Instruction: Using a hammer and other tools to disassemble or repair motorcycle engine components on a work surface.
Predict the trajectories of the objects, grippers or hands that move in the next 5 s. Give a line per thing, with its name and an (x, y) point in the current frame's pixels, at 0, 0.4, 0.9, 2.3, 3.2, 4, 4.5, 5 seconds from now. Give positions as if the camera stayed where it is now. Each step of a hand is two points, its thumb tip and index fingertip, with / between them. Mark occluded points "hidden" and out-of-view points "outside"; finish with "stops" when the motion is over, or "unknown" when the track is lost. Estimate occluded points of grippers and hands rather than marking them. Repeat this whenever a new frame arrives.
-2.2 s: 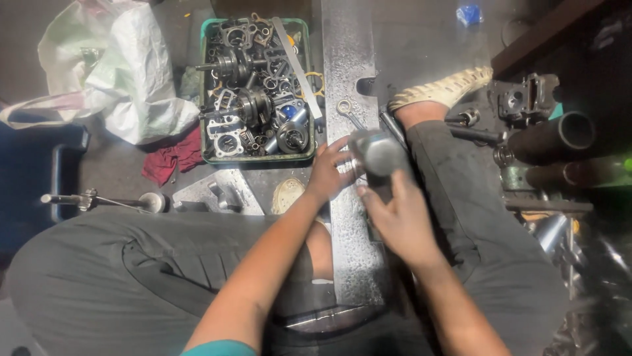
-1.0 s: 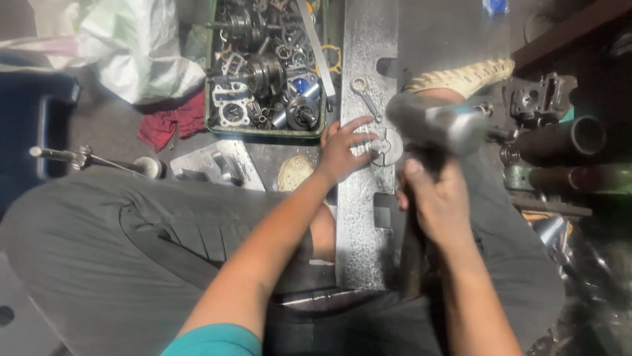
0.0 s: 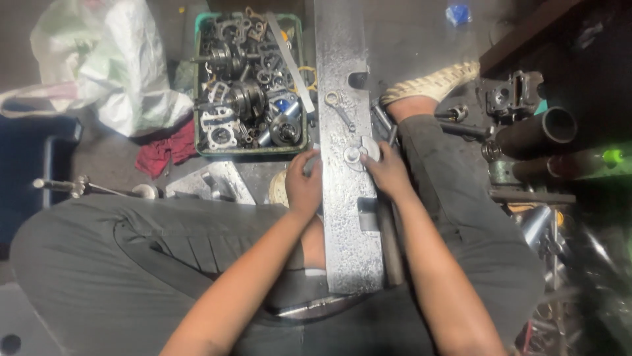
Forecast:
sledge hammer: (387, 218) (387, 218) (387, 218) (438, 189) (429, 138) (398, 211) (409, 206) (409, 206)
connecting rod: (341, 110) (341, 110) (341, 110) (341, 110) (341, 110) (341, 110) (341, 95) (362, 178)
crankshaft half with crank pin: (362, 153) (365, 191) (363, 190) (372, 153) stops
left hand: (320, 161)/(318, 150) (333, 194)/(344, 179) (342, 202)/(339, 187) (362, 167)/(361, 151) (359, 167)/(362, 155) (341, 184)/(336, 166) (359, 197)/(341, 167) (330, 171)/(328, 154)
right hand: (365, 155)/(375, 146) (382, 184)/(377, 176) (383, 190)/(377, 177) (424, 169)/(429, 166) (392, 143)/(397, 159) (390, 175)/(408, 173) (344, 103)/(339, 89) (361, 180)/(361, 175)

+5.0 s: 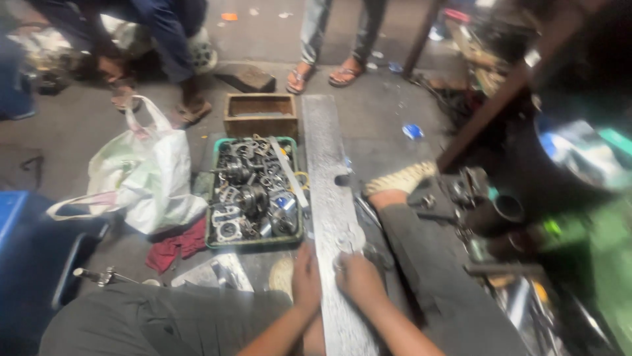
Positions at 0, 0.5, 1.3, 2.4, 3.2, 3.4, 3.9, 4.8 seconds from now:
connecting rod: (342, 265) (339, 267) (346, 290) stops
oil bottle with green cap: (523, 240) (523, 240) (541, 245) (378, 242) (374, 241) (374, 241) (375, 241) (379, 241)
left hand: (315, 262)/(312, 247) (328, 261)/(337, 258) (342, 251)/(338, 240) (343, 262)/(333, 240) (339, 258)/(334, 245) (340, 259)/(334, 246) (331, 254)/(333, 244) (324, 252)/(332, 245)
right hand: (341, 268)/(341, 264) (351, 273)/(357, 260) (522, 238)/(554, 249) (384, 251)/(379, 229) stops

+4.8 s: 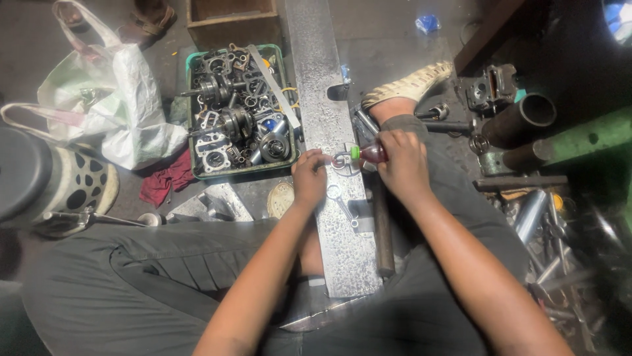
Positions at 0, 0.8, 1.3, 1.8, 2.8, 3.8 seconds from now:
connecting rod: (343, 206) (343, 206) (343, 206) (343, 206) (362, 157) (366, 155)
oil bottle with green cap: (376, 153) (500, 117) (585, 151) (587, 145) (563, 150) (563, 150)
left hand: (320, 170)/(328, 162) (323, 168)/(321, 157) (310, 173)/(311, 167) (315, 173)/(316, 168) (326, 161)/(313, 149) (347, 162)/(318, 136)
right hand: (382, 162)/(378, 137) (474, 128)/(487, 118) (572, 147)/(586, 144) (570, 141)/(584, 144) (372, 155)/(372, 156) (374, 151)/(374, 151)

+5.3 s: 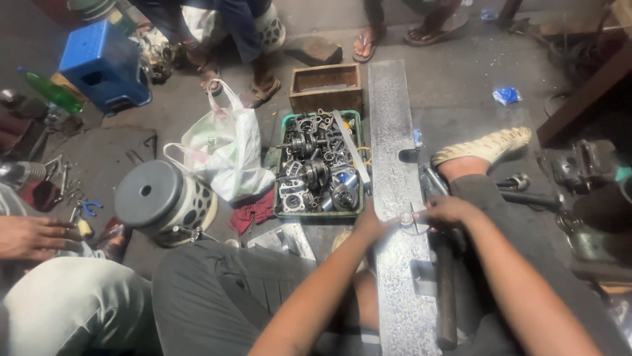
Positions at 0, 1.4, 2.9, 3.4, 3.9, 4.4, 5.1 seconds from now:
connecting rod: (421, 217) hidden hidden hidden hidden (416, 238) hidden
crankshaft half with crank pin: (414, 221) (398, 241) hidden (409, 261) (408, 263) (407, 265) (390, 253)
left hand: (402, 221)/(374, 195) (396, 238)/(392, 237) (399, 247)/(395, 233) (409, 265)/(401, 257) (389, 243)/(375, 222) (405, 268)/(396, 263) (390, 258)/(386, 248)
right hand: (417, 219)/(427, 218) (371, 216)/(359, 211) (306, 225)/(295, 202) (397, 190)/(383, 184) (293, 229)/(285, 201) (394, 189)/(397, 172) (357, 179)/(364, 150)

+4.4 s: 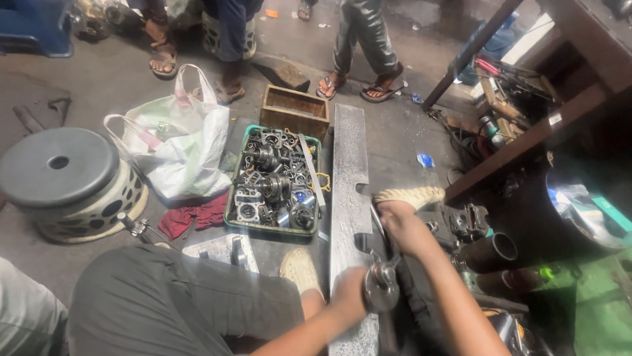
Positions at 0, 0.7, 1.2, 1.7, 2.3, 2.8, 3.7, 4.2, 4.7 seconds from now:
connecting rod: (391, 265) hidden hidden hidden hidden hidden hidden hidden (367, 246)
crankshaft half with crank pin: (380, 289) (368, 276) (360, 275) (351, 276) (341, 277) (345, 254) (360, 236) (361, 248) (367, 247)
left hand: (384, 290)/(374, 285) (375, 279)/(369, 270) (371, 275)/(365, 265) (357, 265)/(354, 252) (352, 276)/(342, 253) (355, 261)/(349, 251) (358, 242)/(360, 231) (312, 239)/(306, 225) (302, 231)/(304, 217)
right hand: (381, 219)/(380, 206) (354, 203)/(361, 179) (313, 193)/(317, 160) (274, 240)/(272, 196) (281, 209)/(282, 181) (348, 238)/(340, 223) (353, 257)/(363, 216) (363, 264)/(370, 227) (361, 261)/(366, 226)

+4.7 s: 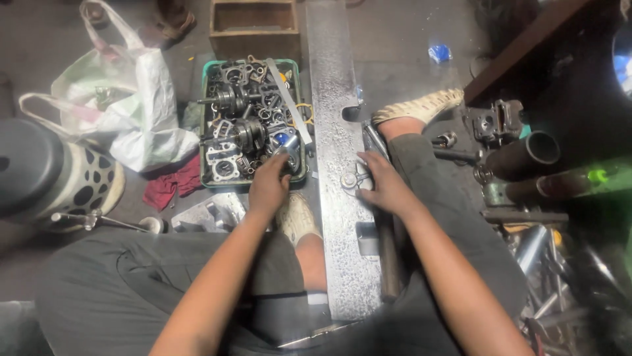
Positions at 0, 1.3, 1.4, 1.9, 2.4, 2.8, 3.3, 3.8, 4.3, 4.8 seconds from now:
crankshaft half with bearing: (287, 164) (401, 161) (401, 160) (395, 161) (385, 159) (346, 173) (344, 174) (346, 178) (349, 169) (349, 169)
left hand: (287, 175)/(285, 158) (353, 196)/(359, 171) (349, 206)/(360, 179) (351, 187)/(342, 154) (331, 199)/(325, 168) (274, 180)/(271, 170) (329, 192)/(325, 164) (342, 194)/(337, 163) (335, 196)/(329, 161) (350, 189)/(349, 169)
right hand: (360, 193)/(360, 153) (423, 150)/(390, 145) (424, 150)/(390, 145) (422, 146)/(387, 142) (394, 150)/(384, 138) (342, 171)/(345, 159) (337, 199)/(337, 156) (346, 201)/(343, 160) (402, 193)/(408, 150) (552, 353)/(559, 349)

